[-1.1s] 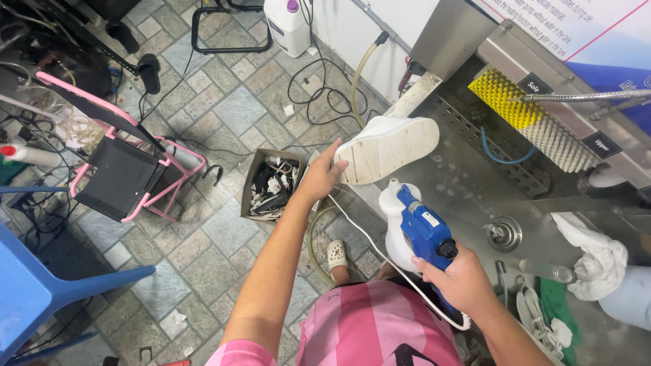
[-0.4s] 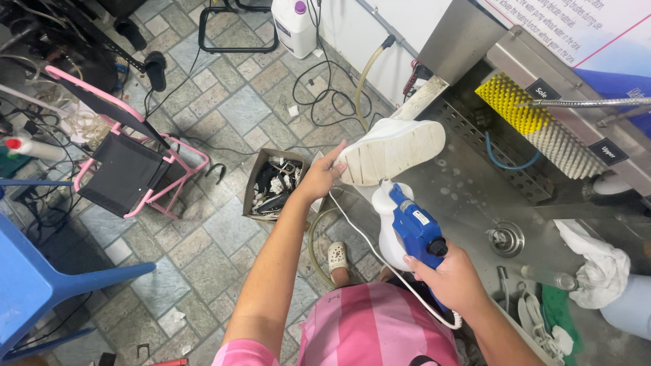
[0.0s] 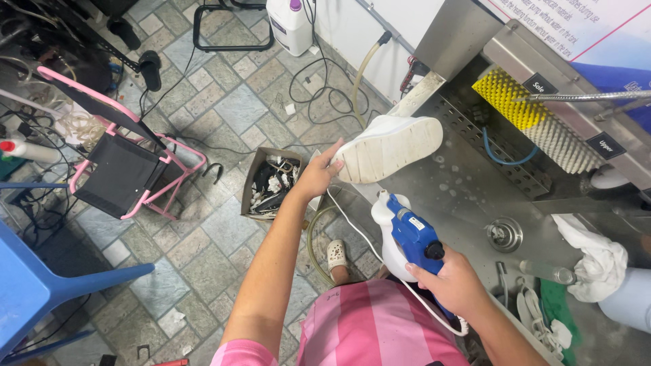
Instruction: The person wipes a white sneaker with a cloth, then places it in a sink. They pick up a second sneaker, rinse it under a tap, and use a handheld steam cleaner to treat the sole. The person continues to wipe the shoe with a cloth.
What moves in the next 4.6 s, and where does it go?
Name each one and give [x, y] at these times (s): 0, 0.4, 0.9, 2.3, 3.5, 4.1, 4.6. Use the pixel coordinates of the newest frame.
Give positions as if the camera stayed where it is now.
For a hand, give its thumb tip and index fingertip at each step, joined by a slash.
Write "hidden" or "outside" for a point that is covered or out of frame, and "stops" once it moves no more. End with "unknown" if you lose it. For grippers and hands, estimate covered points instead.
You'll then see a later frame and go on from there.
blue and white handheld spray cleaner: [410, 238] [410, 229] [405, 240] [466, 249] [428, 231] [436, 231] [437, 231]
left hand: [342, 163]/[342, 141] [343, 163]/[342, 140] [342, 163]/[342, 141] [370, 167]/[366, 137] [353, 164]/[350, 142] stops
right hand: [410, 268]/[416, 258] [407, 259]/[409, 249] [405, 269]/[412, 253] [461, 279]/[465, 271] [429, 262]/[432, 243] [436, 261]/[440, 253] [440, 263]/[440, 254]

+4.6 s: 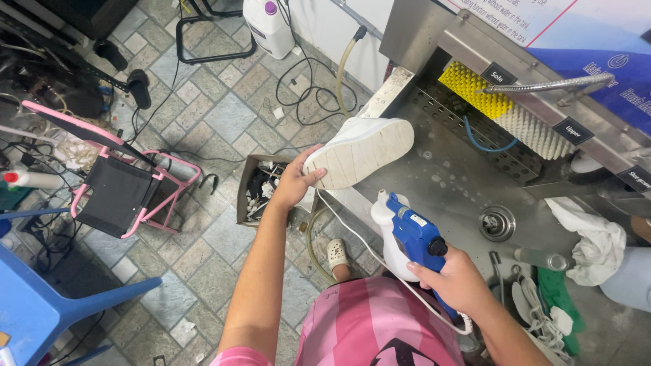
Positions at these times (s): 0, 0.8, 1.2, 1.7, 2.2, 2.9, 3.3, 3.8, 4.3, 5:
white sneaker: [359, 151] [360, 152] [360, 152] [365, 150] [369, 146] [321, 167] [325, 164] [335, 144] stops
blue and white handheld spray cleaner: [409, 234] [438, 209] [436, 215] [436, 220] [468, 238] [482, 225] [474, 225] [459, 212] [451, 211] [452, 199]
left hand: [326, 171]/[321, 148] [326, 171]/[321, 148] [326, 171]/[321, 148] [331, 176]/[336, 137] [386, 171]/[377, 120] [324, 168]/[273, 178] [337, 200]/[337, 149] [345, 167]/[338, 111] stops
right hand: [411, 267]/[413, 256] [433, 238]/[438, 236] [433, 247]/[437, 244] [435, 252]/[439, 251] [465, 273]/[468, 267] [477, 261]/[479, 254] [470, 260]/[473, 257] [459, 244]/[461, 238] [451, 243]/[454, 239] [450, 231]/[451, 224]

